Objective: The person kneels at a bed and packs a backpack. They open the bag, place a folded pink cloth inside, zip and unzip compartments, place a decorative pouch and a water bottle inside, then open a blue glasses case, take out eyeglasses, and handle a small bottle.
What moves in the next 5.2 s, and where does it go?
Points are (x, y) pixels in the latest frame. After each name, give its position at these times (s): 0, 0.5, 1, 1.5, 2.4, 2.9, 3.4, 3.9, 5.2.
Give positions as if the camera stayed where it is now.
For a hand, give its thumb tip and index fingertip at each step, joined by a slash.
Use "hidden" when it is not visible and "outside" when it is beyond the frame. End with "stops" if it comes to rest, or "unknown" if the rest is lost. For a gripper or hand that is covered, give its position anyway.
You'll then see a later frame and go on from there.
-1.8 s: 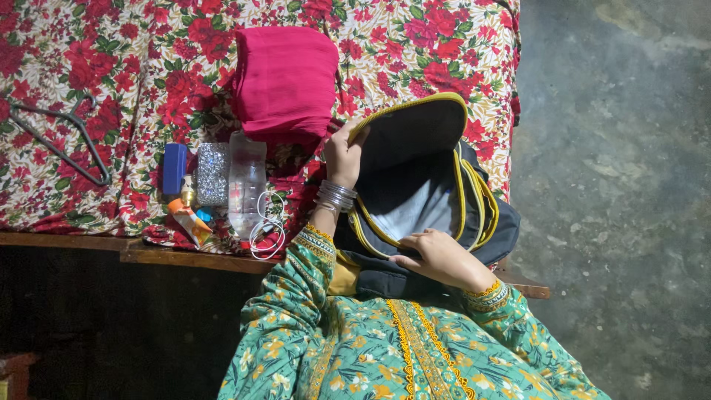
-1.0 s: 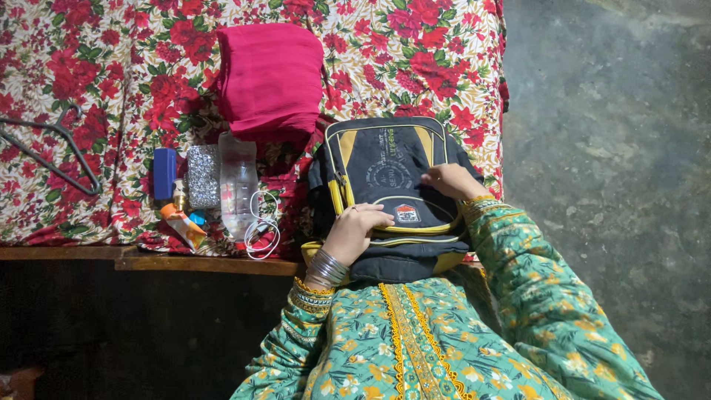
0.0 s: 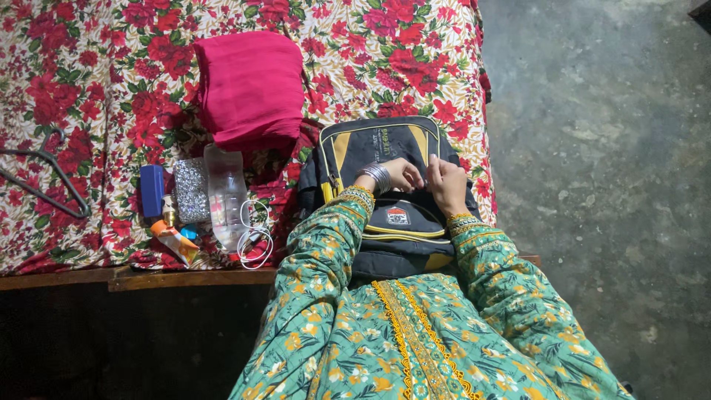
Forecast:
black and yellow backpack: (389, 196) (384, 195) (382, 188) (383, 186) (379, 182) (382, 186) stops
left hand: (412, 193)/(423, 188) (417, 190)/(420, 184) (397, 192)/(390, 185) (423, 172)/(421, 160) (410, 165)/(402, 167) (398, 171)/(386, 172) (401, 172)/(398, 169) (401, 167)/(392, 171) (357, 169)/(350, 179)
right hand: (432, 157)/(429, 176) (428, 180)/(437, 190) (427, 168)/(430, 173) (436, 160)/(429, 162) (424, 162)/(427, 163) (429, 162)/(432, 163) (422, 180)/(413, 172) (408, 188)/(414, 179) (369, 194)/(380, 185)

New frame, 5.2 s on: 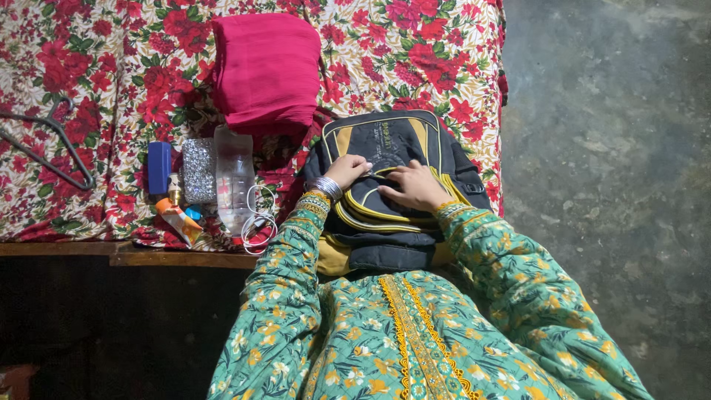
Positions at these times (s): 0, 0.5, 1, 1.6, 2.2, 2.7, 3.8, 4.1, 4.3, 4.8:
black and yellow backpack: (391, 189) (394, 191) (398, 189) (406, 151) (425, 139) (415, 147) (404, 132) (408, 144) (418, 119) (405, 135)
left hand: (371, 165)/(362, 175) (356, 179)/(347, 184) (388, 178)/(371, 165) (389, 136)/(394, 124) (448, 252)/(440, 230) (382, 169)/(380, 160) (398, 227)/(389, 186) (391, 210)/(376, 173) (412, 177)/(393, 144) (382, 224)/(380, 192)
right hand: (382, 192)/(394, 183) (370, 194)/(388, 188) (386, 195)/(393, 181) (399, 174)/(406, 164) (448, 73)/(459, 85) (411, 103)/(402, 83) (453, 133)/(435, 108) (463, 119)/(450, 100) (481, 70)/(473, 51) (430, 170)/(407, 153)

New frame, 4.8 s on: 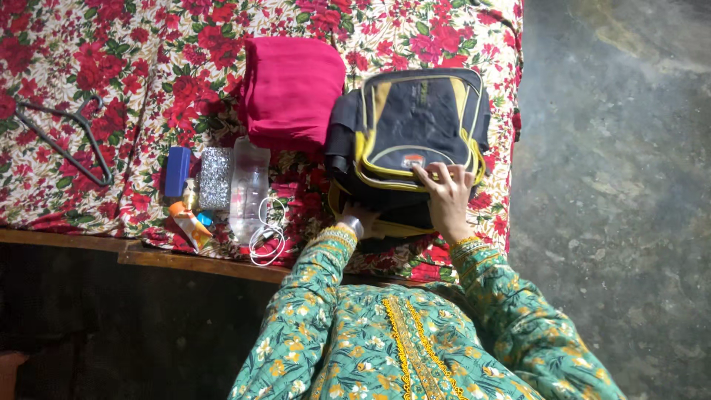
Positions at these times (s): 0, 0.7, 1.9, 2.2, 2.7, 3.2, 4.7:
black and yellow backpack: (411, 150) (413, 146) (430, 179) stops
folded pink cloth: (291, 91) (291, 91) (251, 78) (261, 74) (287, 85) (344, 142) (427, 169)
left hand: (383, 234)/(383, 204) (356, 212)/(353, 205) (274, 102)/(243, 88) (272, 104)/(270, 114) (279, 105)/(296, 112) (319, 144)/(337, 153) (435, 267)/(447, 253)
right hand: (433, 181)/(411, 163) (401, 216)/(398, 191) (301, 101)/(316, 104) (323, 86)/(313, 98) (354, 123)/(337, 123) (391, 167)/(377, 165) (447, 213)/(445, 203)

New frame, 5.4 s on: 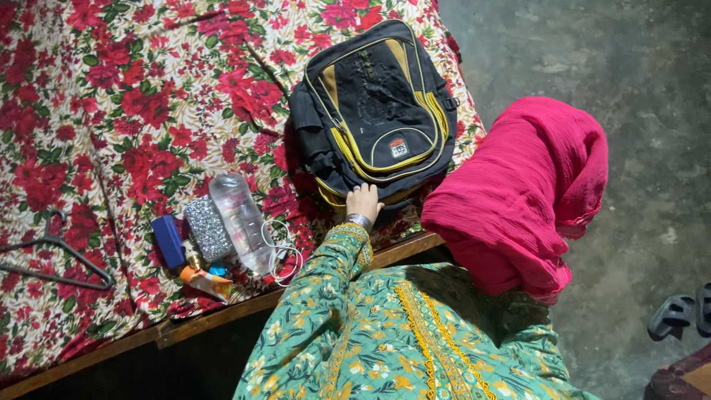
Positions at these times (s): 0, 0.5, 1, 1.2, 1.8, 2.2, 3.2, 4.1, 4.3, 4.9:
black and yellow backpack: (375, 113) (370, 118) (374, 110) (375, 97) (414, 140) (401, 146) (369, 173) (378, 180) (375, 172) (362, 170)
folded pink cloth: (519, 198) (511, 226) (459, 202) (428, 200) (408, 190) (400, 185) hidden hidden hidden hidden
left hand: (382, 205)/(372, 189) (376, 143)/(374, 142) (370, 94)/(383, 63) (389, 91)/(409, 61) (410, 154)/(442, 126) (389, 163)/(423, 131) (348, 225)/(374, 215) (371, 243)/(389, 224) (368, 269)/(386, 244) (359, 225)/(350, 228)
right hand: (474, 163)/(468, 153) (498, 167)/(491, 157) (466, 152)/(456, 144) (464, 152)/(453, 145) (434, 144)/(420, 139) (418, 128)/(404, 124) (435, 109)/(419, 109) (432, 156)/(416, 158) (439, 178)/(422, 183) (425, 188)/(423, 187)

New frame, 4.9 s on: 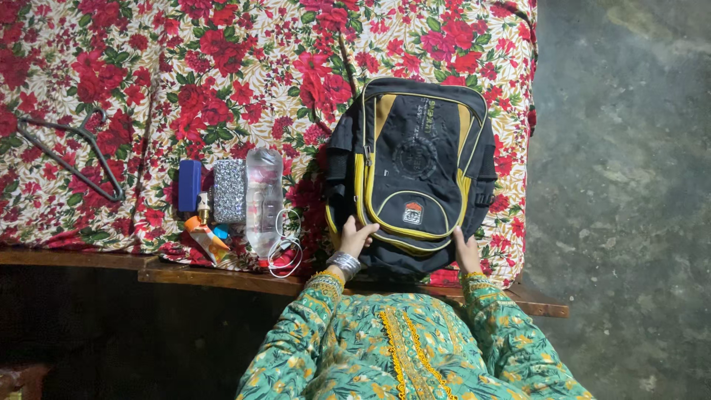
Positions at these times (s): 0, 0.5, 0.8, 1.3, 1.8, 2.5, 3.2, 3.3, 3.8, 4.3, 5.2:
black and yellow backpack: (413, 178) (405, 174) (401, 210) stops
small gold perfume bottle: (203, 208) (203, 208) (203, 208) (203, 208) (203, 208) (203, 208) (203, 208) (203, 208) (203, 208) (203, 208) (214, 225)
left hand: (377, 225)/(367, 223) (355, 197)/(340, 178) (414, 166)/(412, 133) (407, 165)/(405, 133) (407, 167)/(404, 134) (380, 232)/(367, 199) (370, 246)/(369, 216) (371, 249)/(368, 219) (344, 245)/(334, 225) (273, 233)/(244, 219) (265, 223)/(229, 217)
right hand: (454, 217)/(451, 214) (464, 202)/(470, 204) (419, 155)/(430, 128) (410, 152)/(425, 128) (409, 154)/(423, 130) (397, 225)/(408, 193) (410, 226)/(418, 195) (405, 235)/(409, 203) (377, 240)/(371, 230) (344, 231)/(337, 210) (279, 216)/(278, 191)

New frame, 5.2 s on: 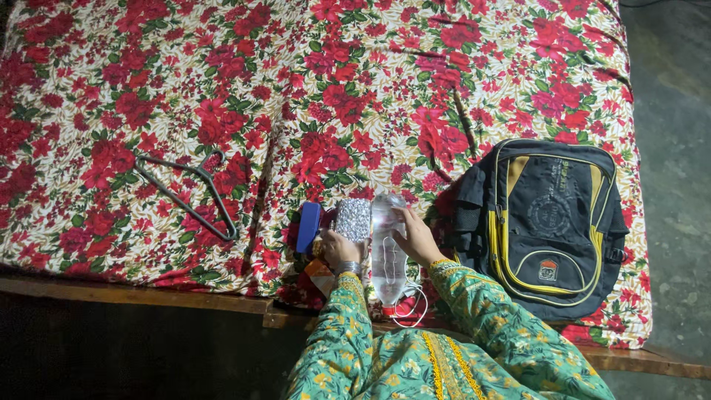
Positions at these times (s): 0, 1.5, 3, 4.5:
sparkly silver clutch pouch: (353, 223) (476, 249) (437, 277) (410, 227)
small gold perfume bottle: (321, 239) (374, 205) stops
left hand: (362, 241)/(327, 233) (462, 255)/(456, 221) (469, 257)/(454, 226) (400, 215)/(412, 201)
right hand: (393, 233)/(394, 208) (518, 232)/(478, 222) (448, 292)/(466, 237) (533, 207)/(518, 204)

